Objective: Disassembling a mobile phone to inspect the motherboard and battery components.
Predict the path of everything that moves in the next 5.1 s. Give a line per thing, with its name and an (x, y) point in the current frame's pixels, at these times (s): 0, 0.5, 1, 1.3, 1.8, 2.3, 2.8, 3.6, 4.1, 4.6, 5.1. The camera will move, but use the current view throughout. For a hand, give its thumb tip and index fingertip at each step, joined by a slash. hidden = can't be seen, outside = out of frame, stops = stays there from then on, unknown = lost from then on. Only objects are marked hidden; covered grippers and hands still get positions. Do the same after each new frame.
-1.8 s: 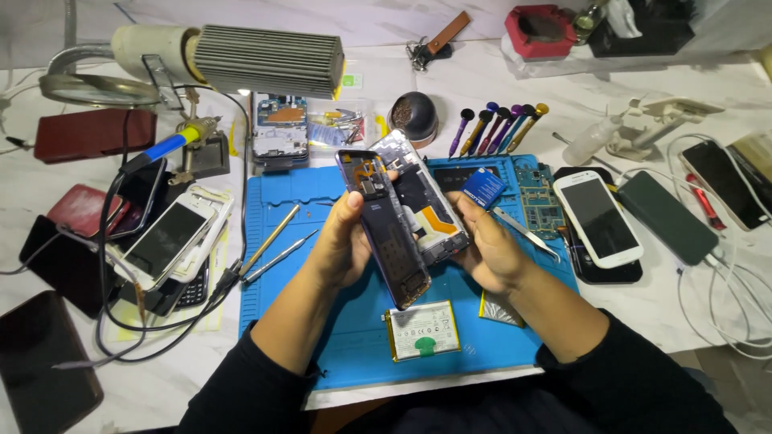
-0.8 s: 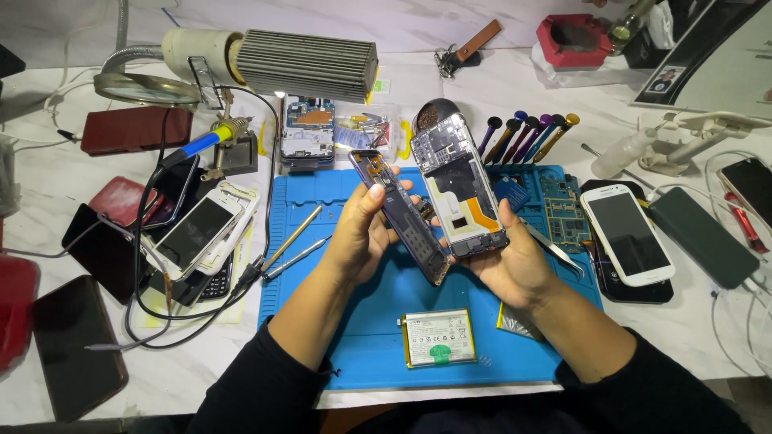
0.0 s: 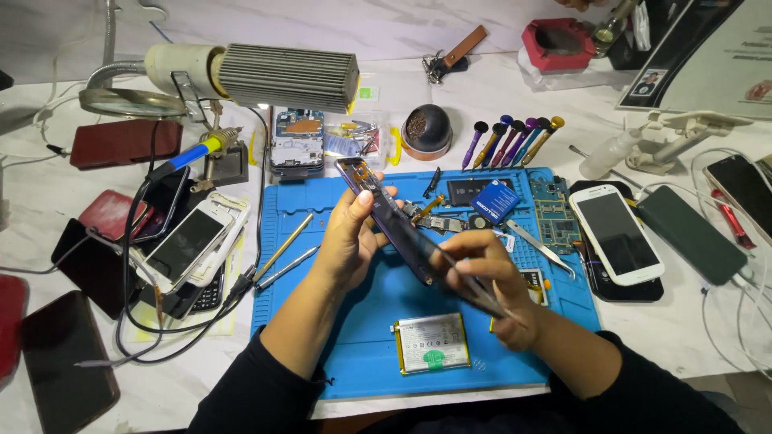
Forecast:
dark purple phone back cover: (386, 222) (397, 225) (401, 230) (398, 228) (395, 228) (375, 213) (382, 220) (399, 227) (399, 229) (404, 231) (405, 234)
phone chassis with motherboard: (464, 280) (455, 194) (436, 208) (433, 208) (433, 215) (428, 214) (441, 210) (443, 202) (431, 214) (418, 229) (417, 232)
left hand: (371, 192)/(380, 175) (385, 201)/(388, 178) (392, 199)/(394, 186) (389, 197)/(390, 185) (390, 200)/(387, 185) (367, 185)/(362, 170) (373, 193)/(375, 176) (385, 197)/(392, 181) (377, 204)/(390, 181) (403, 215)/(402, 187) (409, 217)/(406, 191)
right hand: (507, 339)/(460, 267) (498, 231)/(458, 207) (473, 231)/(444, 215) (462, 241)/(442, 219) (446, 251)/(447, 213) (441, 253)/(441, 217) (445, 249)/(449, 210) (458, 245)/(445, 211) (444, 264)/(433, 222) (427, 275)/(426, 227) (424, 278)/(425, 231)

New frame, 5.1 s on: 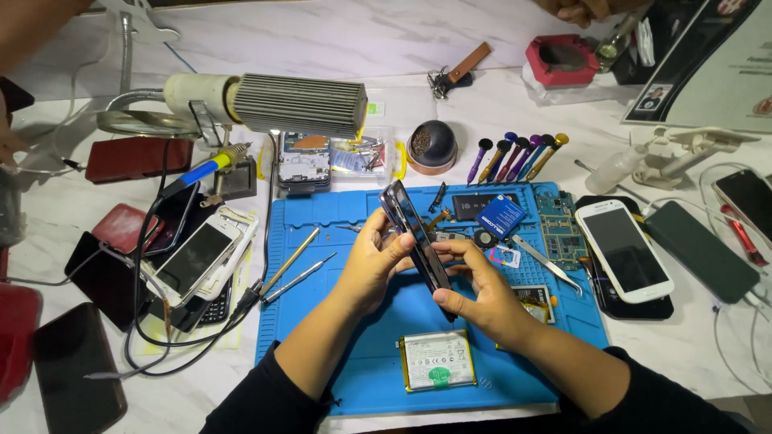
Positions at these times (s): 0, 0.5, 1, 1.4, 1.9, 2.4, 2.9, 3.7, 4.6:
phone chassis with motherboard: (425, 247) (423, 246) (423, 247) (419, 246) (416, 247) (417, 245) (415, 246) stops

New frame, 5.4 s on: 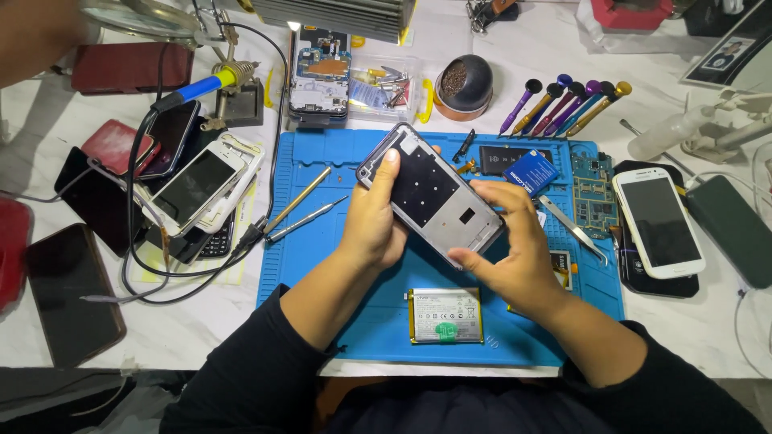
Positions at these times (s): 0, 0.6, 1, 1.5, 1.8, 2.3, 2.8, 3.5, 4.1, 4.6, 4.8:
dark purple phone back cover: (425, 203) (425, 195) (428, 194) (432, 198) (439, 191) (434, 193) (438, 187) (440, 186) (453, 202) (450, 210) (453, 212)
phone chassis with motherboard: (431, 197) (429, 189) (432, 188) (436, 192) (434, 196) (429, 198) (443, 177) (445, 184) (458, 201) (456, 210) (459, 212)
left hand: (399, 149)/(414, 147) (386, 142)/(417, 139) (356, 144)/(405, 131) (359, 147)/(398, 135) (375, 138)/(389, 136) (375, 137)/(380, 138) (437, 198)/(432, 137) (456, 188)/(426, 151) (469, 200)/(434, 151) (471, 206)/(438, 155) (474, 208)/(443, 160)
right hand: (451, 248)/(478, 189) (461, 242)/(456, 265) (459, 244)/(455, 266) (460, 245)/(454, 269) (453, 251)/(455, 252) (446, 253)/(443, 252) (495, 222)/(491, 250) (464, 235)/(463, 195) (465, 243)/(460, 203) (466, 253)/(461, 202) (460, 246)/(456, 200)

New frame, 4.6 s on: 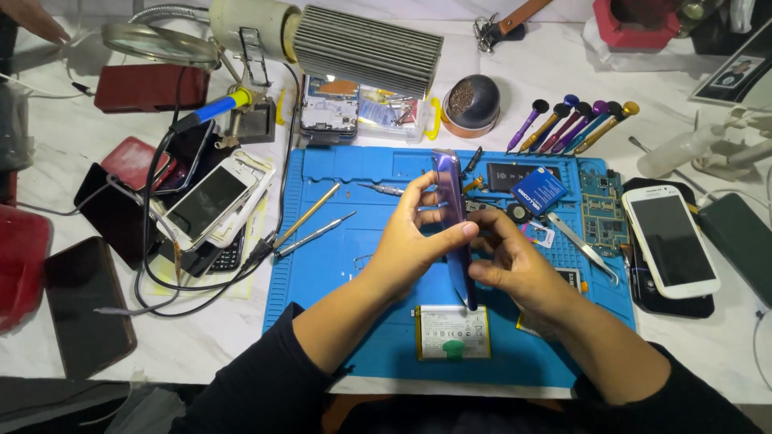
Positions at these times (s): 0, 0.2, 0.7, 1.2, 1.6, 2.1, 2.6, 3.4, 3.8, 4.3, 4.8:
dark purple phone back cover: (454, 229) (457, 231) (449, 222) (425, 214) (437, 215) (404, 195) (396, 187) (401, 186) (411, 196) (420, 202) (415, 203)
phone chassis with motherboard: (460, 229) (462, 231) (476, 209) (503, 197) (496, 204) (451, 192) (444, 186) (449, 184) (458, 194) (470, 199) (468, 198)
white battery with green tab: (452, 333) (452, 333) (452, 333) (452, 333) (452, 333) (452, 333) (453, 334) (422, 395) (464, 408) (549, 211) (553, 193)
left hand: (474, 227)/(441, 174) (477, 228)/(446, 179) (463, 207)/(443, 171) (424, 201)/(455, 186) (424, 187)/(448, 191) (383, 167)/(419, 166) (364, 157)/(420, 154) (362, 156)/(420, 148) (371, 165)/(427, 159) (382, 169)/(435, 160) (373, 173)/(424, 158)
right hand: (469, 273)/(465, 220) (463, 266)/(460, 218) (489, 245)/(486, 195) (504, 245)/(519, 182) (497, 235)/(496, 182) (489, 235)/(476, 224) (472, 371)/(439, 309) (446, 382)/(430, 382) (477, 396)/(462, 399) (553, 225)/(557, 199) (552, 210)/(567, 176)

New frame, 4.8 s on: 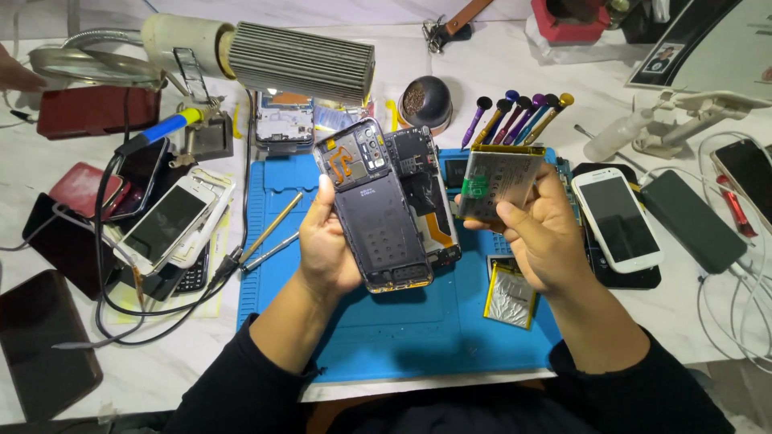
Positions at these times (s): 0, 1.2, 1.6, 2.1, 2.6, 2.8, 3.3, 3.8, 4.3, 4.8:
dark purple phone back cover: (373, 206) (369, 209) (366, 206) (371, 207) (394, 219) (401, 228) (395, 224) (403, 234) (396, 225) (400, 230)
phone chassis with motherboard: (423, 197) (415, 194) (418, 191) (423, 193) (438, 208) (448, 218) (441, 211) (444, 228) (439, 200) (442, 195)
white battery with green tab: (501, 186) (461, 193) (431, 218) (437, 218) (448, 238) (456, 254) (456, 265) (449, 301) stops
left hand: (329, 181)/(378, 162) (324, 190)/(379, 168) (319, 188)/(377, 166) (326, 191)/(375, 169) (351, 194)/(397, 175) (361, 199)/(409, 187) (353, 195)/(408, 185) (356, 204)/(419, 202) (354, 200)/(400, 184) (358, 206)/(401, 190)
right hand: (500, 201)/(511, 168) (473, 220)/(478, 186) (445, 266)/(442, 215) (454, 246)/(458, 226) (444, 243)/(446, 208) (444, 248)/(443, 222) (450, 249)/(435, 222) (438, 249)/(429, 210) (446, 223)/(451, 191) (449, 233)/(449, 183)

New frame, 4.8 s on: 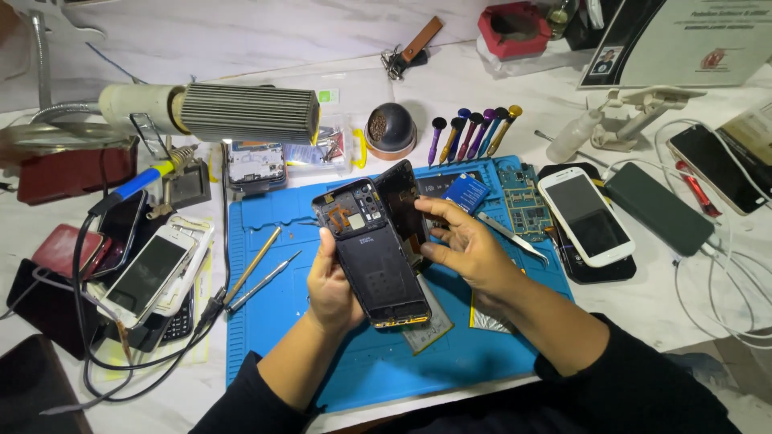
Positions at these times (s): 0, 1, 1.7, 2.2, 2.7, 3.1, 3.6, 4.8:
dark purple phone back cover: (373, 253) (382, 259) (367, 242) (346, 227) (328, 220) (311, 213) (351, 235) (359, 239)
phone chassis with motherboard: (409, 215) (419, 221) (405, 217) (379, 199) (362, 189) (349, 188) (388, 196) (400, 211)
white battery with green tab: (425, 316) (425, 316) (425, 316) (413, 315) (396, 318) (434, 249) (411, 227) (406, 226)
left hand: (330, 235)/(370, 215) (338, 229)/(384, 226) (327, 216)/(373, 204) (300, 213)/(343, 191) (276, 210)/(317, 180) (257, 211)/(298, 180) (301, 219)/(344, 192) (313, 225)/(354, 197)
right hand: (419, 250)/(415, 203) (439, 219)/(426, 224) (430, 247)/(423, 234) (416, 360)/(426, 292) (416, 332)/(396, 283) (459, 233)/(441, 228) (443, 236)/(435, 207) (431, 255)/(451, 182)

